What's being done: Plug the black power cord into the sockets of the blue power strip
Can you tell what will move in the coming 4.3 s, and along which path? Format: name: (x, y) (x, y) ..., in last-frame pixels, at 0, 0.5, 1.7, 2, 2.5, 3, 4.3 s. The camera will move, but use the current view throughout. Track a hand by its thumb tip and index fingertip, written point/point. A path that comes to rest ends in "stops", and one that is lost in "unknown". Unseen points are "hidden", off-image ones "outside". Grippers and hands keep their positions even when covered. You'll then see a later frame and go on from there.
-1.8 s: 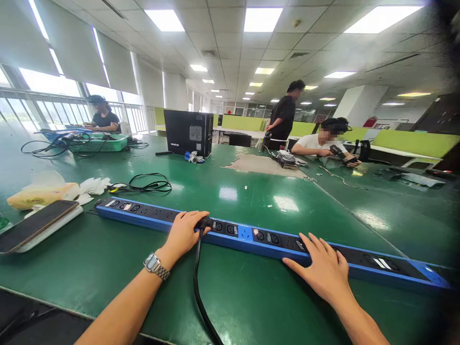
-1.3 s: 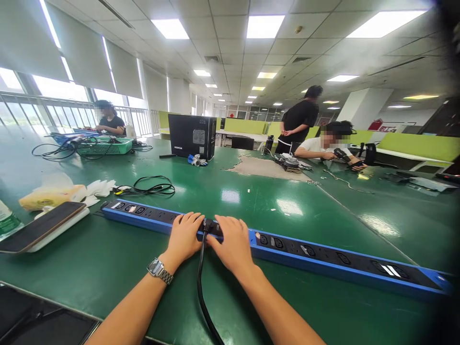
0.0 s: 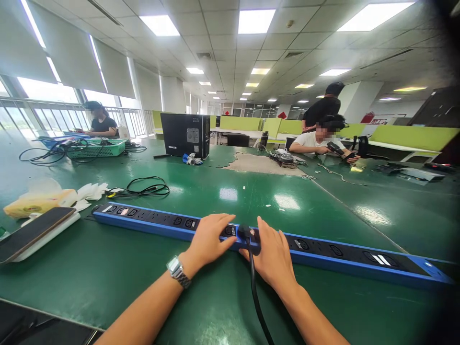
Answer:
black power cord with plug: (244, 234) (208, 220) (215, 213) (290, 229) (293, 239) (296, 245) (198, 227)
left hand: (234, 238)/(236, 218) (211, 220)/(211, 210) (204, 243)/(200, 215) (205, 244)/(200, 215) (205, 241)/(199, 212) (299, 255)/(299, 231) (197, 227)/(206, 219)
right hand: (246, 245)/(255, 221) (248, 249)/(255, 228) (208, 210)/(209, 202) (283, 228)/(283, 220) (287, 242)/(284, 232) (286, 253)/(295, 236) (281, 254)/(295, 235)

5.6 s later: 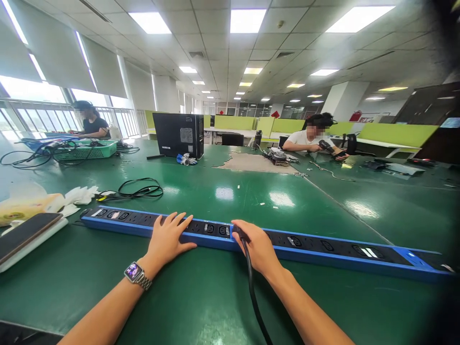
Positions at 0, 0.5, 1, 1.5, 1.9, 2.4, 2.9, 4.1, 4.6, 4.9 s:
black power cord with plug: (239, 232) (242, 234) (190, 224) (196, 226) (196, 228) (215, 203) (287, 232) (284, 215) (236, 230) (238, 232)
left hand: (194, 240)/(193, 217) (245, 240)/(252, 226) (198, 224)/(196, 218) (200, 228)/(202, 220) (197, 240)/(196, 213) (198, 241)/(197, 216) (199, 241)/(196, 215) (276, 217)/(283, 205) (234, 233)/(244, 223) (235, 240)/(240, 214)
right hand: (236, 232)/(229, 223) (247, 245)/(254, 225) (245, 246)/(254, 225) (245, 247)/(254, 226) (204, 235)/(209, 215) (210, 207)/(209, 195) (285, 235)/(282, 226) (277, 249)/(284, 229) (276, 250)/(284, 229) (263, 248)/(269, 223)

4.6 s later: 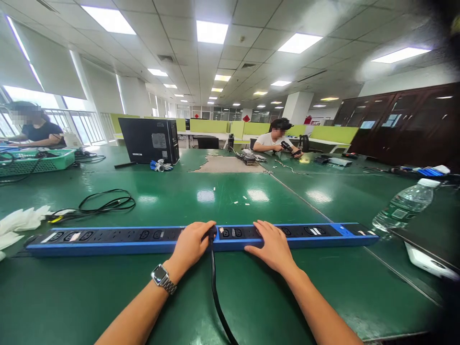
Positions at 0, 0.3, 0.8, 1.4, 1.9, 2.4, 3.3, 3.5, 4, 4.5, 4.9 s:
black power cord with plug: (211, 233) (213, 234) (247, 203) (252, 231) (227, 218) (213, 233) (255, 228) (252, 232) (247, 221) (162, 236) (169, 235)
left hand: (209, 236)/(217, 224) (210, 242)/(213, 217) (204, 247)/(204, 226) (221, 243)/(220, 223) (229, 218)/(230, 208) (215, 237)/(217, 223) (206, 245)/(205, 224) (221, 244)/(221, 223) (245, 219)/(247, 210) (172, 234)/(173, 223) (176, 242)/(170, 215)
right hand: (247, 245)/(253, 224) (235, 245)/(240, 221) (242, 206)/(242, 197) (248, 237)/(249, 219) (249, 245)/(256, 224) (240, 242)/(246, 220) (250, 230)/(248, 225) (249, 233)/(246, 225) (251, 246)/(259, 224) (250, 246)/(259, 224) (209, 245)/(215, 223)

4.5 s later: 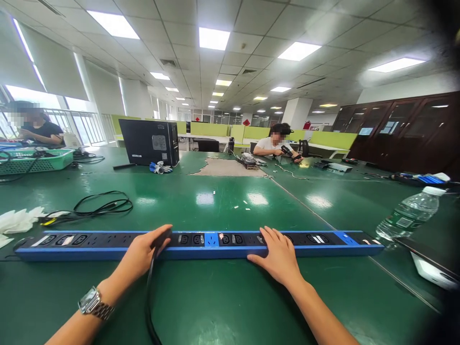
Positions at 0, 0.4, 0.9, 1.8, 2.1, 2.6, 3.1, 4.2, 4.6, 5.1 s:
black power cord with plug: (159, 241) (166, 240) (166, 240) (213, 240) (189, 221) (166, 239) (169, 229) (263, 247) (207, 221) (218, 241)
left hand: (170, 240)/(171, 228) (174, 249)/(167, 220) (163, 252)/(169, 231) (209, 248)/(214, 229) (195, 223)/(194, 212) (173, 241)/(174, 231) (161, 253)/(166, 231) (259, 245)/(263, 232) (217, 221)/(216, 211) (210, 239)/(222, 225)
right hand: (250, 253)/(260, 230) (208, 252)/(215, 228) (166, 243)/(163, 235) (215, 253)/(222, 221) (217, 259)/(227, 229) (214, 248)/(224, 228) (164, 226)/(161, 219) (259, 252)/(262, 232) (255, 254)/(262, 231) (256, 253)/(261, 230)

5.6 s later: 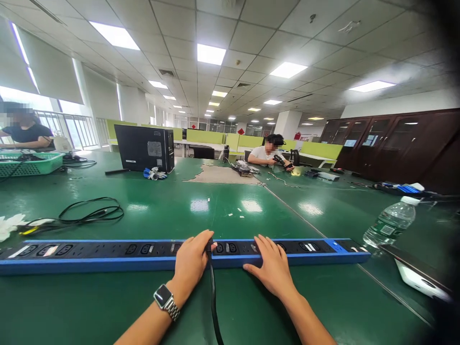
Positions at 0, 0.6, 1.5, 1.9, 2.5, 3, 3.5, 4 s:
black power cord with plug: (209, 246) (203, 250) (250, 224) (261, 242) (250, 246) (246, 248) (250, 247) (151, 245)
left hand: (209, 244)/(212, 234) (206, 246)/(209, 233) (198, 264)/(197, 239) (200, 263)/(197, 237) (224, 267)/(222, 240) (228, 264)/(227, 239) (255, 241)/(255, 230) (162, 242)/(158, 233)
right hand: (247, 263)/(254, 239) (247, 262)/(254, 239) (239, 223)/(244, 215) (251, 240)/(253, 235) (244, 244)/(244, 238) (241, 247)/(241, 240) (250, 259)/(257, 240) (244, 263)/(258, 240)

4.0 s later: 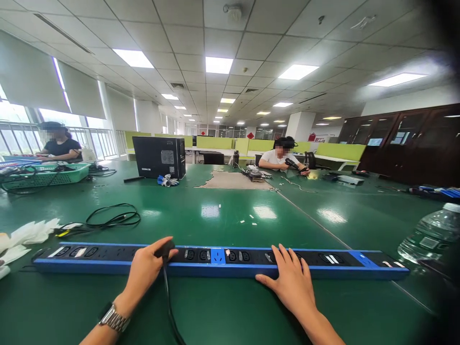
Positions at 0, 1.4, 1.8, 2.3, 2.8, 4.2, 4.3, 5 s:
black power cord with plug: (166, 250) (175, 254) (205, 220) (221, 255) (221, 255) (218, 225) (253, 238) (264, 256)
left hand: (176, 247)/(172, 239) (164, 274)/(175, 244) (168, 276)/(175, 243) (179, 268)/(180, 242) (220, 259)/(227, 246) (174, 270)/(173, 244) (175, 270)/(173, 243) (191, 258)/(188, 236)
right hand: (259, 273)/(273, 249) (175, 257)/(174, 248) (201, 224)/(202, 214) (217, 254)/(214, 246) (237, 274)/(246, 244) (214, 231)/(215, 219) (247, 239)/(246, 230) (259, 256)/(254, 248)

